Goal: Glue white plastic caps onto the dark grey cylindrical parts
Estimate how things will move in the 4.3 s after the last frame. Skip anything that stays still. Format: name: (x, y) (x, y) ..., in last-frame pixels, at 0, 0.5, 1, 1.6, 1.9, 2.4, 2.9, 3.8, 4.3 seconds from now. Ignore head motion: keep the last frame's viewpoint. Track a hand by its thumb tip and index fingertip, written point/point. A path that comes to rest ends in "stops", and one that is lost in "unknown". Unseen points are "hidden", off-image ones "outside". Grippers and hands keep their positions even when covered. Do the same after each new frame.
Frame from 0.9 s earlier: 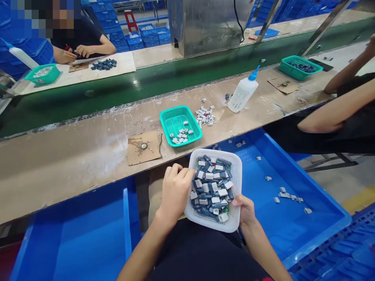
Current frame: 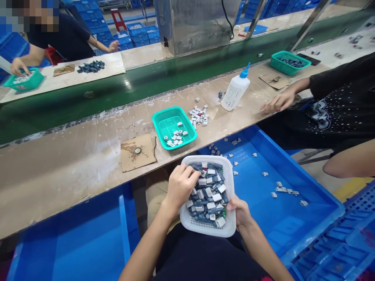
left hand: (198, 174)/(198, 175) (195, 178)/(196, 178) (207, 170)/(206, 169) (206, 182)/(207, 177) (209, 185)/(208, 178) (196, 172)/(198, 169) (187, 181)/(192, 182) (186, 181)/(190, 180) (187, 187)/(190, 183)
right hand: (227, 206)/(214, 183) (227, 208)/(212, 181) (225, 208)/(212, 182) (224, 205)/(212, 180) (221, 205)/(212, 182) (222, 204)/(211, 183) (219, 209)/(207, 188) (221, 207)/(210, 188) (221, 208)/(208, 186)

